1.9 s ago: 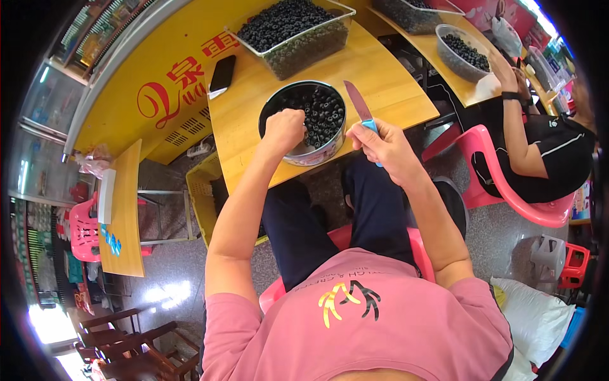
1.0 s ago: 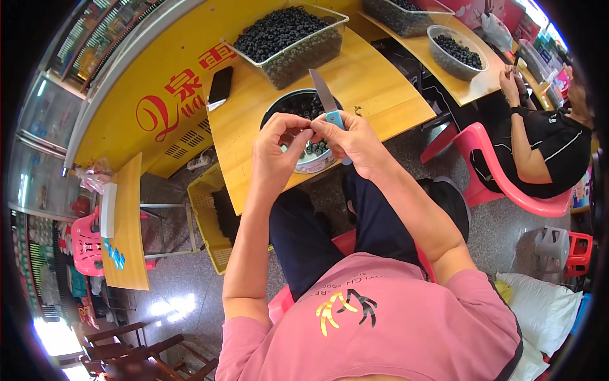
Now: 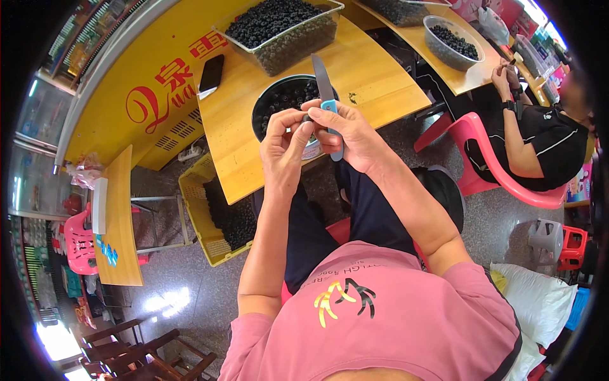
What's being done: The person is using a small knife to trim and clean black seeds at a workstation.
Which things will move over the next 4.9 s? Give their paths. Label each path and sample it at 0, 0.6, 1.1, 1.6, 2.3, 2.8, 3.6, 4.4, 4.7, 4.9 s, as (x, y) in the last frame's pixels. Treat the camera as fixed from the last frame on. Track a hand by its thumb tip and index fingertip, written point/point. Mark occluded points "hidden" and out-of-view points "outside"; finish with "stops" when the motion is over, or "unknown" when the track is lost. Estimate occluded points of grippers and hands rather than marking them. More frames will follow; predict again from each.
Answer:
small knife with blue handle: (327, 101) (311, 118) (294, 120) (302, 103) (293, 123) (299, 125) (304, 112) (351, 98) (349, 110) (359, 108)
small round black seed: (307, 118) (302, 117) (283, 121) (282, 121) (284, 124) (289, 123) (286, 130) (204, 151) hidden hidden
left hand: (309, 126)/(306, 118) (299, 122)/(296, 120) (283, 126)/(282, 122) (284, 127)/(282, 121) (282, 130)/(281, 123) (288, 129)/(286, 119) (288, 137)/(285, 129) (210, 154)/(200, 148) (288, 132)/(288, 126) (293, 137)/(293, 130)
right hand: (318, 109)/(310, 110) (319, 123)/(317, 112) (308, 122)/(306, 115) (290, 117)/(295, 122) (303, 129)/(303, 121) (310, 128)/(307, 117) (294, 124)/(302, 135) (341, 106)/(335, 115) (341, 120)/(336, 128) (351, 118)/(346, 126)

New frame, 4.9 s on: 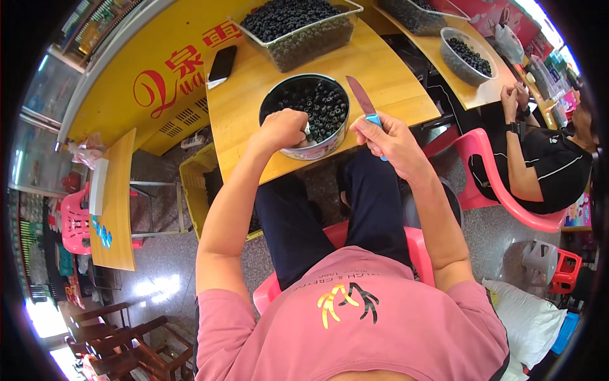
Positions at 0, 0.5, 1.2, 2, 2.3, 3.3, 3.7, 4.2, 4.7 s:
small knife with blue handle: (370, 113) (335, 104) (331, 102) (320, 123) (337, 104) (367, 99) (375, 112) (348, 104) (337, 108)
small round black seed: hidden (312, 115) (310, 120) (306, 124) (310, 130) (206, 139) hidden hidden hidden
left hand: (299, 135)/(300, 128) (311, 124)/(304, 110) (310, 129)/(308, 115) (306, 127)/(306, 119) (306, 136)/(308, 127) (212, 141)/(203, 131) (311, 136)/(310, 129) (309, 113)/(307, 99) (303, 120)/(303, 113)
right hand: (361, 122)/(355, 130) (326, 110)/(319, 123) (318, 111)/(315, 117) (331, 128)/(327, 116) (339, 112)/(344, 107) (353, 107)/(348, 113) (363, 119)/(358, 124) (333, 114)/(328, 115) (321, 123)/(321, 114)

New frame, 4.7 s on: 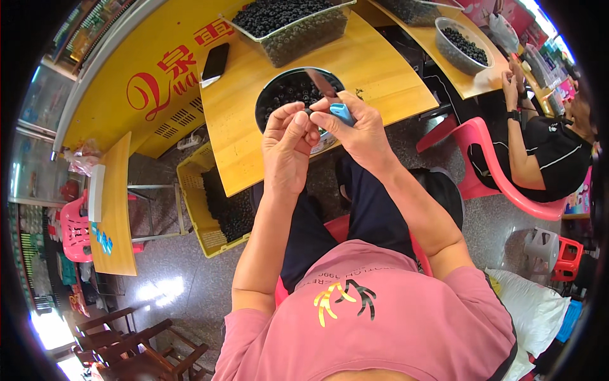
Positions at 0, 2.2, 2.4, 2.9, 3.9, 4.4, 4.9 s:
small knife with blue handle: (334, 101) (320, 109) (317, 109) (358, 98) (338, 97) (332, 101) (308, 122)
small round black seed: (307, 112) (301, 130) (275, 133) hidden hidden hidden hidden
small round black seed: hidden hidden hidden hidden (311, 117) (307, 122) (296, 123)
left hand: (300, 114)/(300, 107) (304, 138)/(299, 129) (272, 143)/(266, 135) (286, 120)/(284, 114) (312, 128)/(306, 114) (307, 129)/(302, 116) (295, 128)/(295, 120)
right hand: (319, 117)/(318, 108) (310, 119)/(307, 126) (307, 118)/(303, 128) (348, 103)/(343, 111) (323, 110)/(316, 112) (314, 113)/(312, 116) (314, 126)/(317, 117)

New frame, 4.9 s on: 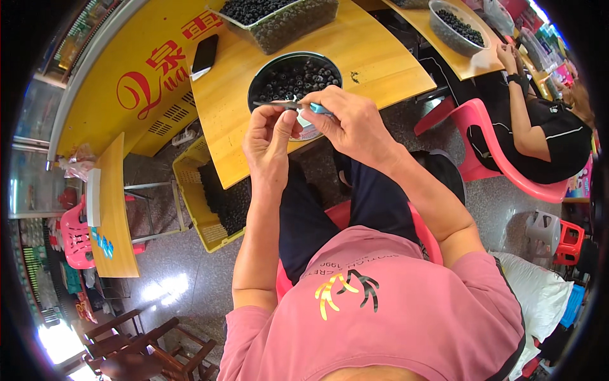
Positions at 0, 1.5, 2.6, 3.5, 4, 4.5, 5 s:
small knife with blue handle: (303, 106) (315, 91) (345, 80) (330, 86) (324, 89) (329, 86) (353, 85)
small round black seed: (290, 108) (258, 117) hidden hidden hidden hidden hidden
small round black seed: hidden hidden (308, 93) (306, 111) (300, 114) (193, 152) hidden
left hand: (290, 114)/(289, 105) (254, 125)/(251, 117) (308, 100)/(307, 88) (305, 118)/(304, 106) (300, 121)/(297, 110) (199, 154)/(193, 150) (294, 100)/(294, 93)
right hand: (309, 110)/(312, 100) (306, 106)/(305, 112) (331, 91)/(327, 93) (315, 99)/(311, 104) (310, 106)/(304, 109) (322, 103)/(322, 108) (345, 95)/(345, 104)

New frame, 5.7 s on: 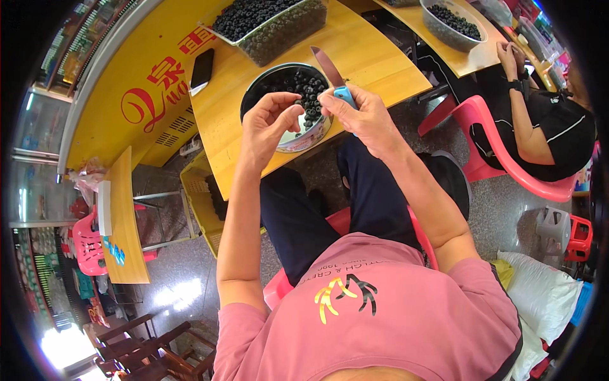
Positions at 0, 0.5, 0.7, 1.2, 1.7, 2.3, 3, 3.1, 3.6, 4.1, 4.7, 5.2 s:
small knife with blue handle: (340, 87) (317, 95) (315, 95) (306, 105) (302, 122) (298, 107) (269, 123) (274, 122) (272, 145) (329, 92) (353, 94) (325, 93)
small round black seed: (299, 102) (295, 115) (297, 117) (292, 120) (286, 124) (283, 128) (256, 148) (259, 148) (254, 149) (185, 159) hidden hidden
left hand: (299, 107)/(299, 99) (295, 121)/(291, 109) (297, 125)/(293, 112) (291, 127)/(292, 120) (287, 131)/(287, 122) (287, 139)/(281, 129) (259, 154)/(254, 144) (261, 155)/(257, 145) (254, 156)/(252, 143) (190, 159)/(183, 155) (307, 118)/(306, 111) (298, 115)/(292, 107)
right hand: (325, 100)/(323, 103) (305, 110)/(305, 113) (302, 110)/(303, 113) (304, 118)/(305, 111) (313, 121)/(308, 113) (287, 125)/(292, 128) (260, 140)/(261, 144) (264, 141)/(265, 142) (283, 143)/(273, 134) (323, 97)/(329, 91) (354, 102)/(361, 97) (316, 105)/(314, 109)

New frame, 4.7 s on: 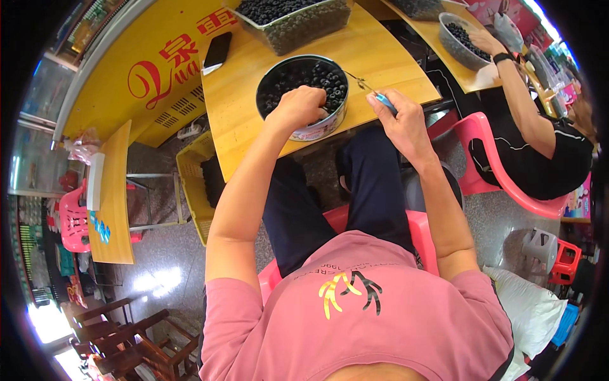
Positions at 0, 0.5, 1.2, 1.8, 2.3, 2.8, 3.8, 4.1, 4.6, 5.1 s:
small knife with blue handle: (373, 92) (348, 87) (335, 87) (328, 93) (319, 114) (317, 113) (323, 96) (311, 101) (306, 119) hidden
small round black seed: hidden (316, 97) (312, 106) (305, 110) (305, 111) (304, 112) (303, 118) (296, 117) stops
left hand: (320, 111)/(320, 104) (319, 103)/(314, 95) (316, 116)/(308, 105) (309, 116)/(305, 107) unknown
right hand: (374, 99)/(379, 97) (339, 96)/(334, 100) (321, 100)/(316, 100) (321, 107)/(320, 103) (323, 117)/(324, 105) (324, 115)/(322, 103) (313, 108)/(310, 115) (307, 116)/(310, 118) (316, 123)/(316, 114) unknown

